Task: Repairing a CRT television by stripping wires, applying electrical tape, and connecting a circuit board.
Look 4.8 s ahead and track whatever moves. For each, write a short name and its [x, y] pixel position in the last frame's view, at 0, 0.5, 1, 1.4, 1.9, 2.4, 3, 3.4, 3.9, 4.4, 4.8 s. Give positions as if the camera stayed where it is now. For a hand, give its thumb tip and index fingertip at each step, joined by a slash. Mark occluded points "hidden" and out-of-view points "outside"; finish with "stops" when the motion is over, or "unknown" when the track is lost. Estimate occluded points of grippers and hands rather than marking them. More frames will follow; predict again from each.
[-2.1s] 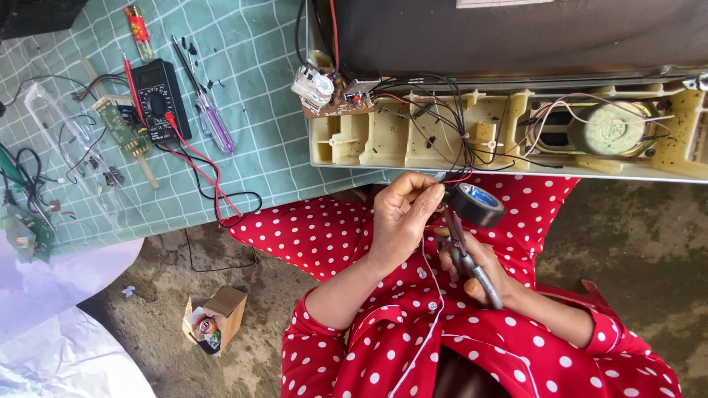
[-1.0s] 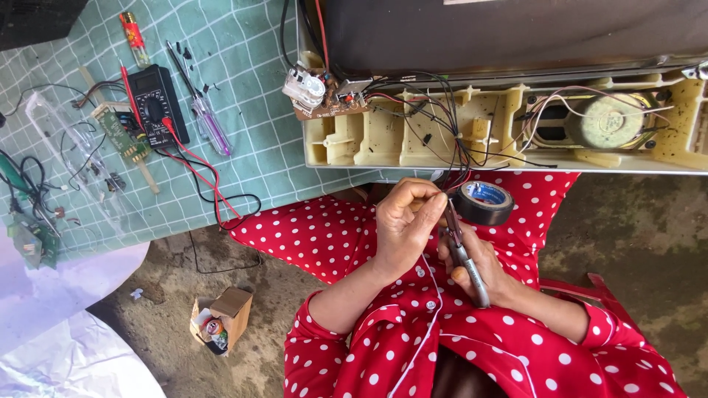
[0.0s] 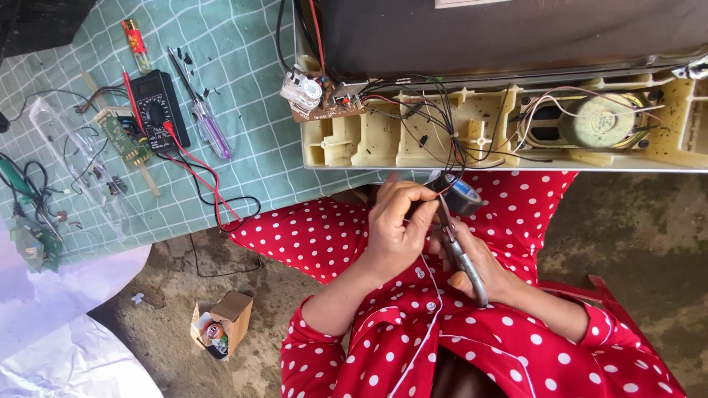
metal scissors with grey handles: [458, 250] [474, 273] [511, 212] [509, 207] [502, 206] [492, 199] stops
black electrical tape roll: [459, 196] [412, 206] [401, 205] [398, 205] [393, 208] [389, 206] [392, 204] [390, 201] [390, 202] [385, 203] [380, 205]
bundle of thin wires: [449, 168] [434, 162] [428, 150] [430, 149] [427, 152] [425, 150] [425, 143] stops
left hand: [435, 200]/[432, 197] [398, 192]/[397, 190] [397, 187]/[392, 180] [393, 187]/[391, 182] [390, 187]/[388, 183] [385, 190]/[372, 167] [406, 211]/[383, 197] [406, 212]/[384, 200] [406, 215]/[383, 203] [399, 217]/[381, 204] [394, 219]/[377, 206]
right hand: [457, 287]/[433, 228] [492, 321]/[444, 235] [514, 234]/[497, 173] [513, 225]/[489, 171] [506, 225]/[485, 177] [504, 214]/[483, 172] [499, 216]/[479, 174] [492, 232]/[481, 170] [505, 209]/[486, 173] [510, 220]/[487, 172] [510, 222]/[483, 171]

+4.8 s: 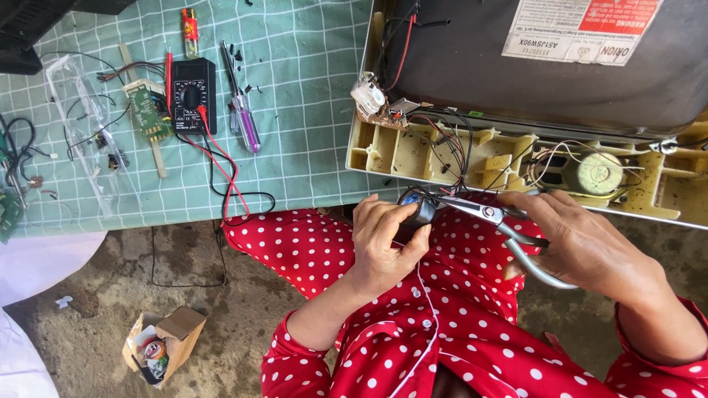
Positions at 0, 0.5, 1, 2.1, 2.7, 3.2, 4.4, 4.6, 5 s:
metal scissors with grey handles: [504, 224] [497, 226] [496, 227] [485, 233] [480, 226] [489, 225] [501, 224] [465, 229] [437, 223]
black electrical tape roll: [416, 209] [413, 211] [412, 217] [301, 209] [262, 193] [255, 173] [275, 93] stops
left hand: [426, 224]/[414, 209] [422, 227]/[411, 212] [420, 231]/[410, 216] [294, 204]/[303, 203] [259, 181]/[268, 181] [227, 166]/[244, 156] [265, 232]/[291, 246] [421, 264]/[402, 220] [442, 257]/[417, 227]
right hand: [519, 245]/[502, 197] [505, 249]/[492, 202] [508, 248]/[495, 205] [493, 246]/[470, 209] [482, 260]/[463, 201] [493, 260]/[471, 201] [501, 256]/[474, 202] [465, 264]/[438, 207] [416, 257]/[409, 194]

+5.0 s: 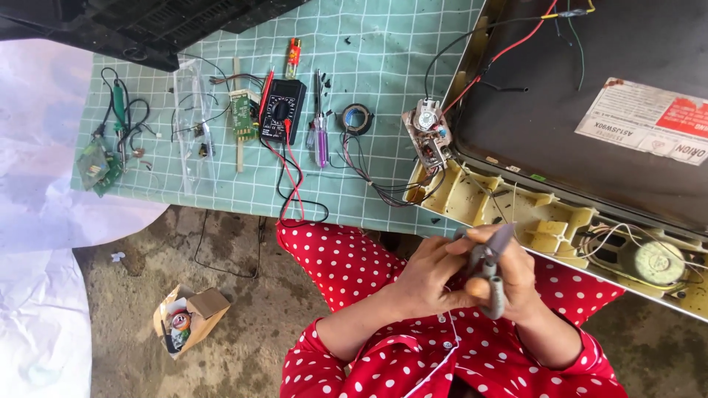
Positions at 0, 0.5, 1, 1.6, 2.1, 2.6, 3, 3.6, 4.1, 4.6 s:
metal scissors with grey handles: [489, 268] [313, 201] [325, 119] [341, 115] stops
bundle of thin wires: [379, 186] [379, 186] [379, 186] [379, 186] [379, 182] [507, 207] [520, 218] [507, 230] [497, 233] [486, 243]
left hand: [487, 302]/[467, 267] [335, 206]/[331, 205] [328, 145]/[313, 150] [304, 143]/[309, 140] [357, 176]/[358, 157] [464, 228]/[457, 207] [474, 236]/[475, 220] [476, 237]/[481, 210] [459, 228]/[461, 213] [478, 257]/[461, 228]
right hand: [463, 294]/[467, 234] [508, 224]/[518, 197] [512, 209]/[512, 202] [502, 216]/[505, 208] [502, 222]/[501, 215] [495, 238]/[496, 206] [503, 231]/[497, 229] [479, 247]/[475, 258] [490, 240]/[484, 246] [468, 248]/[469, 247]

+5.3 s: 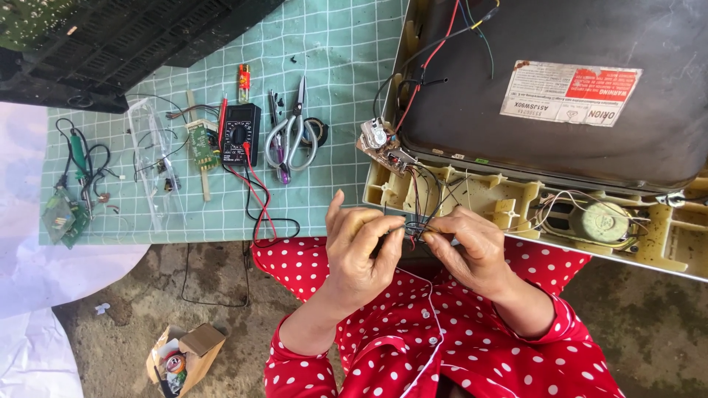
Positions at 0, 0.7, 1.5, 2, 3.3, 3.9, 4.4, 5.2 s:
bundle of thin wires: [416, 226] [415, 228] [411, 220] [409, 218] [414, 214] [411, 221] [412, 219] [451, 217]
left hand: [402, 229]/[403, 218] [405, 233]/[403, 226] [407, 231]/[405, 229] [404, 234]/[401, 238] [418, 240]/[409, 233] [399, 224]/[402, 220] [413, 230]/[407, 226] [377, 224]/[368, 189]
right hand: [426, 233]/[426, 228] [429, 246]/[425, 240] [419, 223]/[419, 221] [417, 233]/[418, 226] [425, 235]/[418, 227] [418, 232]/[418, 213] [415, 230]/[418, 224] [480, 222]/[477, 219]

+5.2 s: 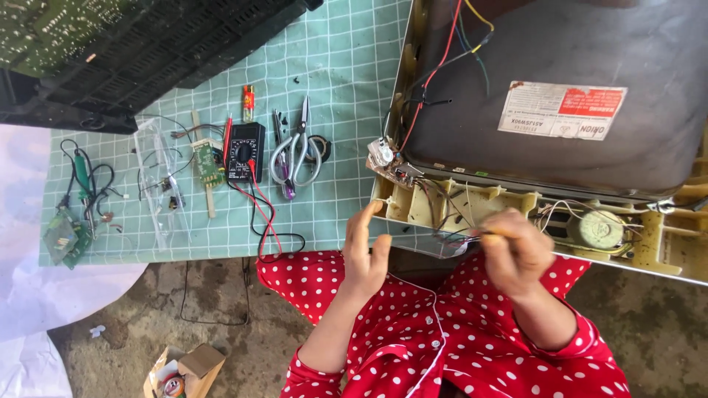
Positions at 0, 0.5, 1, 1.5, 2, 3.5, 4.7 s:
small circuit board with white socket: [391, 163] [391, 163] [391, 163] [391, 163] [391, 163] [391, 163] [431, 153]
bundle of thin wires: [456, 230] [519, 204] [496, 214] [495, 216] [487, 212] [481, 217] [485, 212]
left hand: [386, 238]/[375, 204] [422, 226]/[415, 207] [427, 230]/[422, 212] [421, 226]/[424, 217] [417, 223]/[420, 215] [406, 196]/[386, 174] [434, 182]/[406, 136]
right hand: [485, 234]/[482, 231] [596, 205]/[597, 207] [556, 192]/[558, 190] [560, 194]/[561, 194] [553, 189]/[556, 187] [515, 201]/[519, 196] [516, 200]/[520, 193]

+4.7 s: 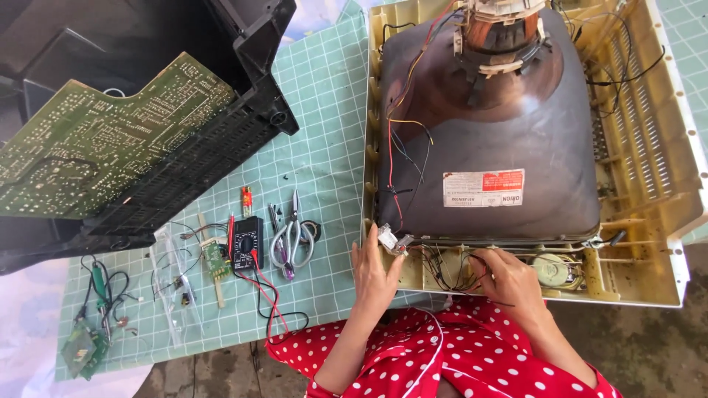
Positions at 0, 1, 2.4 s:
small circuit board with white socket: [393, 240] [376, 235] outside
bundle of thin wires: [451, 274] [432, 269] outside
left hand: [405, 256]/[375, 224] [390, 255]/[338, 222] outside
right hand: [473, 261]/[474, 254] [451, 248]/[453, 243] [433, 275]/[443, 258]

